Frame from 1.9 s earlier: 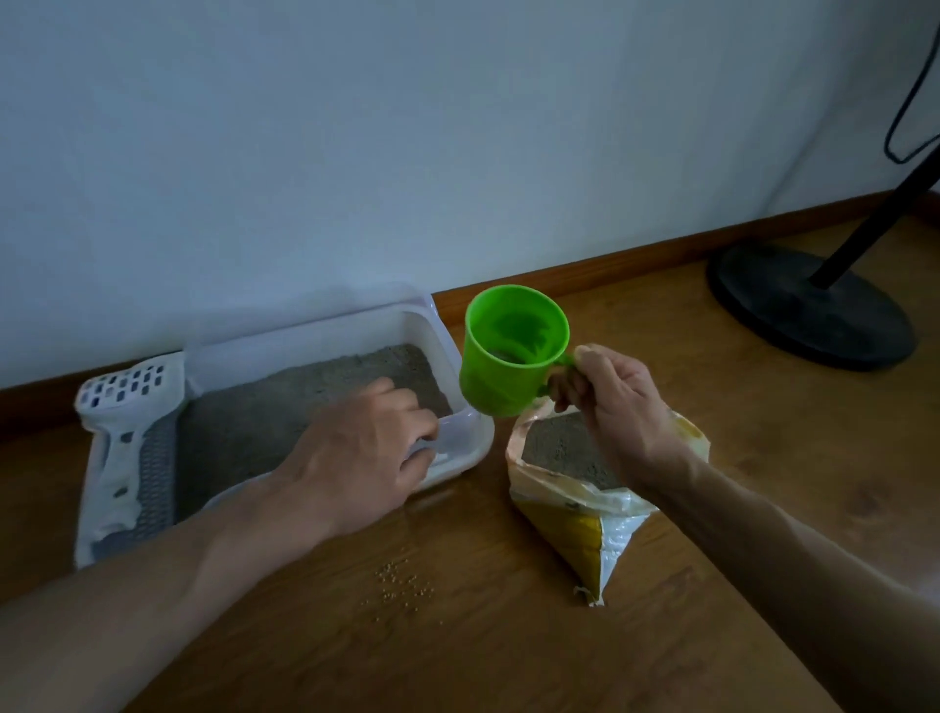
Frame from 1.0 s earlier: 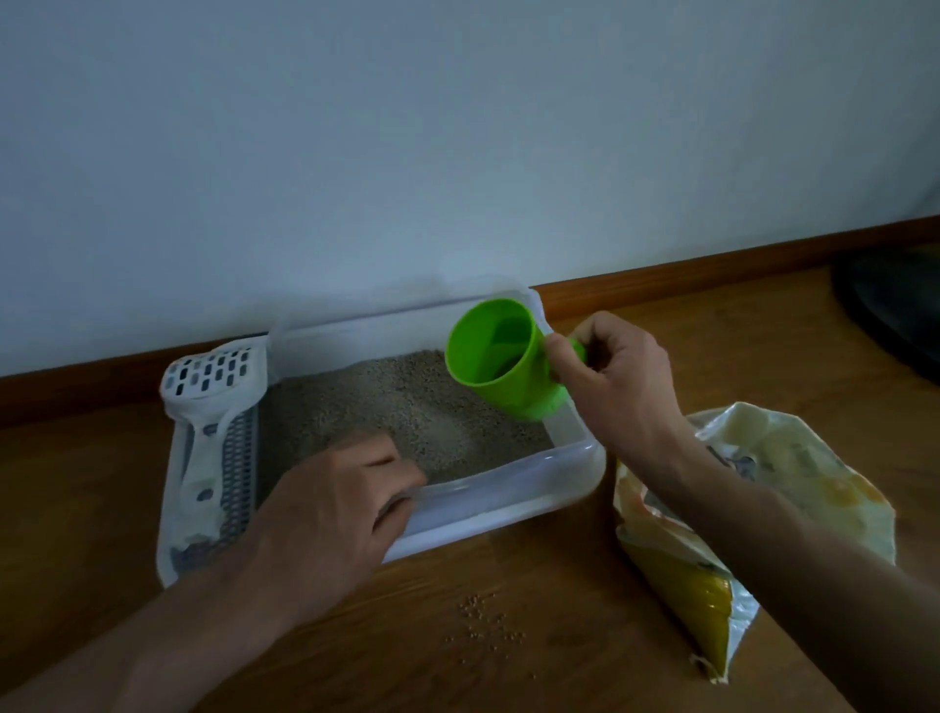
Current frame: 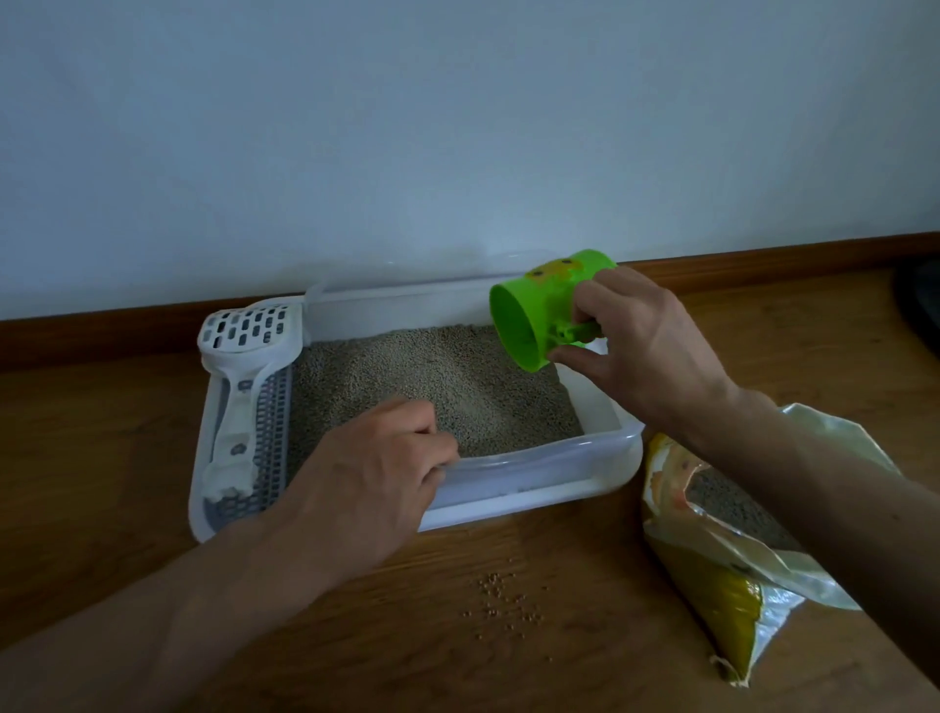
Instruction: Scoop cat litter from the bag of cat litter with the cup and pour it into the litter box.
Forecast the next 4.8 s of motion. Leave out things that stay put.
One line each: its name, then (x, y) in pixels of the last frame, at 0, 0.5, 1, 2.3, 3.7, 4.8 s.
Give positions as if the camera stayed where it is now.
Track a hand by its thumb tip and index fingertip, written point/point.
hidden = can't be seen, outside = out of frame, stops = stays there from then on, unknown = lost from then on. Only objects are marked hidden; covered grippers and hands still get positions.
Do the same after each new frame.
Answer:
green plastic cup: (546, 309) (596, 303) (629, 280) (792, 398) (749, 485) (853, 459)
left hand: (451, 468)/(456, 471) (448, 469)/(458, 470) (448, 466)/(459, 469) (547, 474)/(550, 453) (725, 498)/(716, 499) (698, 515)/(706, 496)
right hand: (555, 358)/(586, 329) (600, 367)/(635, 338) (633, 347)/(660, 323) (825, 377)/(884, 412) (723, 505)/(764, 536) outside

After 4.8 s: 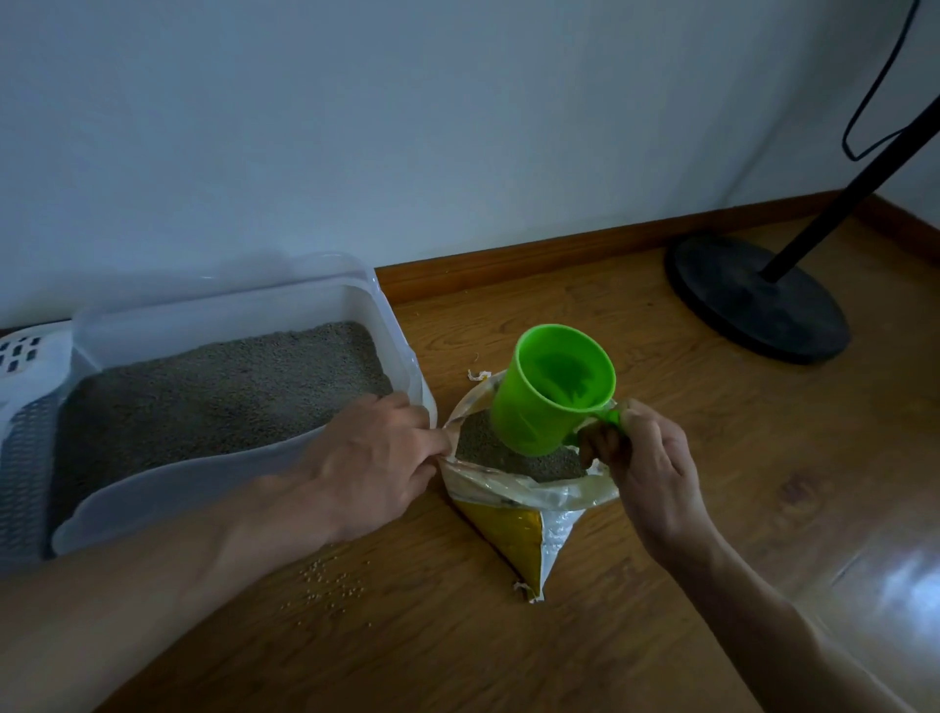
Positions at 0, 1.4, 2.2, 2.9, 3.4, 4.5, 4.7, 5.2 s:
green plastic cup: (552, 390) (331, 298) (320, 252) (337, 245) (340, 235) (553, 372) (570, 417) (534, 438)
left hand: (449, 458)/(461, 442) (258, 439)/(274, 444) (260, 431)/(275, 435) (261, 442)/(271, 444) (259, 452)/(260, 460) (303, 464)/(299, 450) (332, 463)/(331, 450) (437, 452)/(429, 448)
right hand: (628, 407)/(619, 450) (322, 311)/(363, 310) (312, 292)/(317, 278) (353, 268)/(336, 274) (343, 291)/(340, 286) (618, 328)/(611, 367) (630, 381)/(626, 415) (624, 424)/(641, 403)

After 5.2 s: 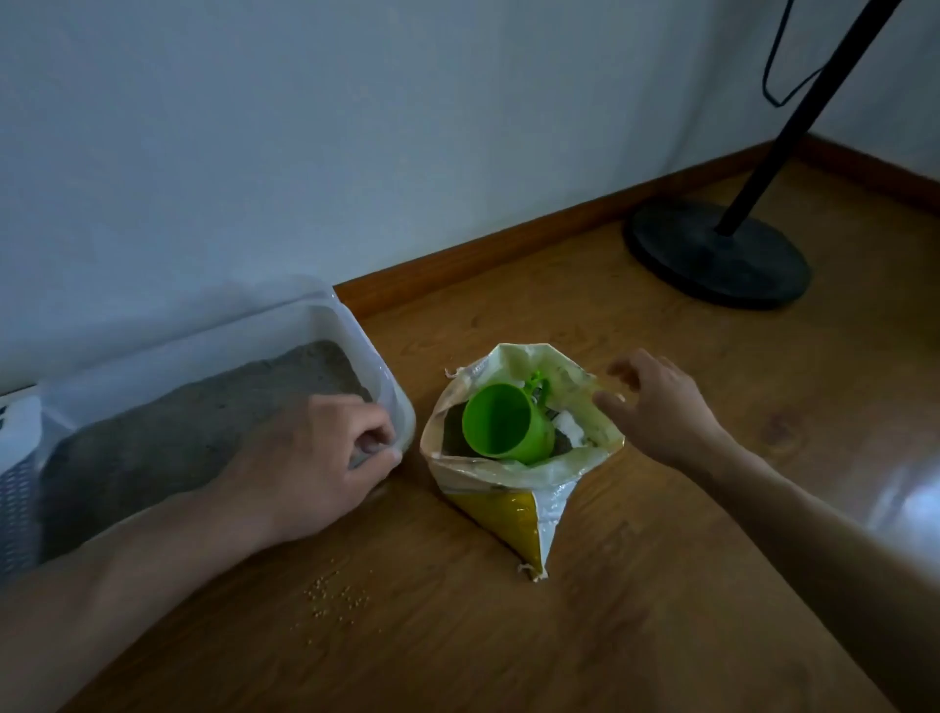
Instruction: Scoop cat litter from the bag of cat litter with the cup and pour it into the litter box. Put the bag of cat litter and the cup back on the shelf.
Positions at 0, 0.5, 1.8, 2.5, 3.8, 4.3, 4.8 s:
green plastic cup: (508, 422) (508, 422) (490, 301) hidden hidden hidden hidden
yellow and white cat litter bag: (517, 459) (521, 456) (519, 349) hidden hidden hidden hidden
left hand: (408, 448)/(401, 446) (448, 422)/(442, 433) (412, 243)/(419, 246) unknown
right hand: (593, 393)/(608, 370) (614, 421)/(618, 440) (620, 255)/(623, 257) unknown

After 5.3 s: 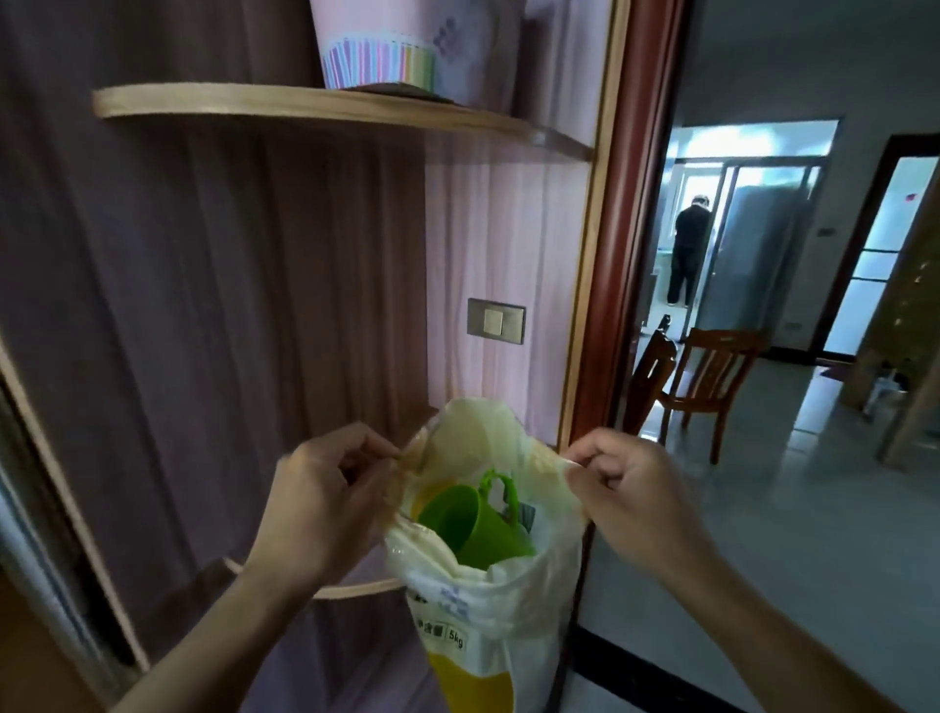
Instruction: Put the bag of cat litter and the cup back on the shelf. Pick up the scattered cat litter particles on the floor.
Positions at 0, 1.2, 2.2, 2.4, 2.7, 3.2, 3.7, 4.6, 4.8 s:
green plastic cup: (476, 529) (464, 385) (464, 385) (464, 385) hidden hidden hidden hidden hidden
yellow and white cat litter bag: (482, 566) (470, 416) (463, 415) (463, 415) hidden hidden hidden hidden hidden
left hand: (389, 467)/(401, 468) (447, 364)/(436, 368) (327, 567)/(307, 585) outside unknown
right hand: (567, 469)/(563, 479) (500, 374)/(496, 377) (422, 474)/(408, 462) outside/(271, 688) outside unknown

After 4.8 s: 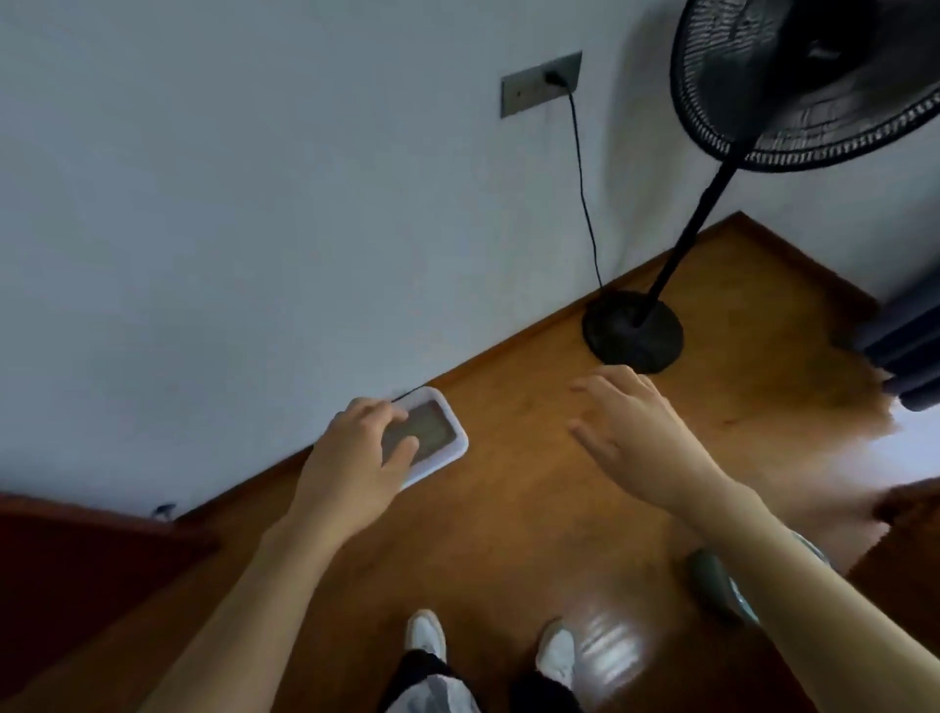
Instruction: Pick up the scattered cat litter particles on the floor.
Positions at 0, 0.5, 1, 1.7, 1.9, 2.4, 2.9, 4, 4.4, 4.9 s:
left hand: (412, 432)/(407, 412) (369, 439)/(365, 428) (400, 472)/(398, 467) (433, 487)/(434, 485) (442, 489)/(442, 485) (439, 490)/(438, 487) (441, 489)/(441, 491) (461, 500)/(461, 500) (445, 503)/(444, 499) (453, 501)/(451, 502)
right hand: (566, 418)/(570, 378) (464, 420)/(468, 395) (448, 460)/(449, 446) (463, 486)/(460, 473) (461, 491)/(459, 477) (463, 480)/(454, 479) (489, 478)/(469, 476) (478, 484)/(457, 483) (484, 485)/(463, 482) (488, 487)/(469, 483)

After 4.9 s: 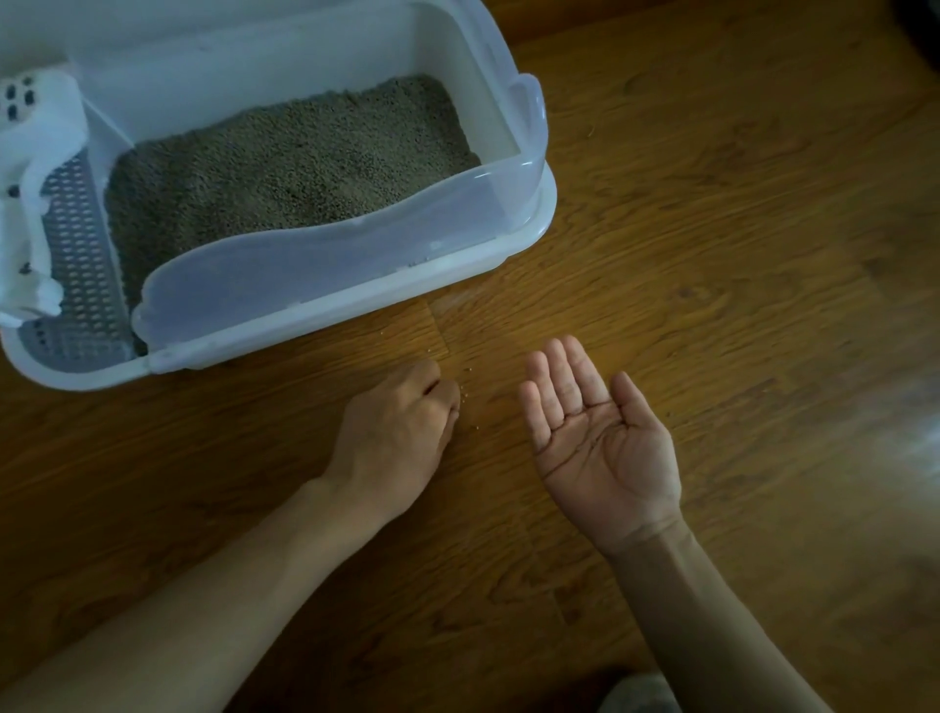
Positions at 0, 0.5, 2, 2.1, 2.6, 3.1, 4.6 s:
small cluster of cat litter granules: (431, 384) (431, 384) (598, 446) (584, 447) (610, 439) (618, 436) (616, 401)
left hand: (461, 411)/(455, 414) (563, 412)/(554, 415) (460, 389)/(453, 403) (512, 412)/(503, 427) (485, 406)/(490, 404) (486, 434)/(482, 435) (481, 362)/(474, 369)
right hand: (600, 384)/(535, 358) (578, 364)/(499, 344) (619, 382)/(558, 356) (606, 381)/(544, 356) (608, 379)/(544, 352) (617, 381)/(560, 352) (614, 352)/(561, 324)

